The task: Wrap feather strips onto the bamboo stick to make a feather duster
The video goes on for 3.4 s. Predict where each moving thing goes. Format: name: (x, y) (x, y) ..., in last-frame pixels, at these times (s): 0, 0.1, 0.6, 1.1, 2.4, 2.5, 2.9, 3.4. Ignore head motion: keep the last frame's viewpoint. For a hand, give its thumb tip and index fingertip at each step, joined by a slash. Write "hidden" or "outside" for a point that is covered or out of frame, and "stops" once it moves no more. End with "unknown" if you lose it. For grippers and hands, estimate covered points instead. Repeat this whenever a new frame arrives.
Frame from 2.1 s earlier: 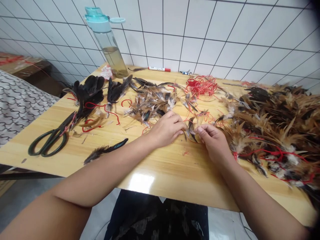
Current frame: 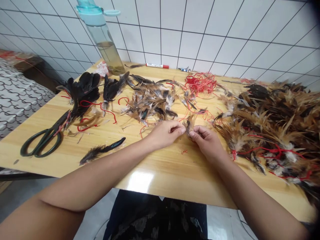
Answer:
small bunch of brown feathers: (190, 126) (189, 125) (191, 125) (188, 126) (203, 118) (203, 118) (203, 118) (199, 121)
left hand: (184, 130)/(184, 134) (185, 132)/(186, 133) (187, 133)/(187, 132) (186, 132)/(181, 133) (189, 130)/(192, 129) (191, 129)/(192, 129) (191, 123)/(190, 125) (186, 125)/(191, 126)
right hand: (189, 132)/(191, 136) (188, 134)/(190, 137) (189, 133)/(189, 136) (187, 135)/(183, 137) (200, 124)/(198, 128) (200, 125)/(198, 128) (202, 125)/(199, 130) (199, 127)/(196, 131)

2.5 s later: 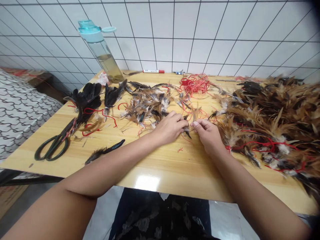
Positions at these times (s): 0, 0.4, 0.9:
left hand: (185, 128)/(187, 128) (183, 122)/(183, 124) (179, 124)/(184, 125)

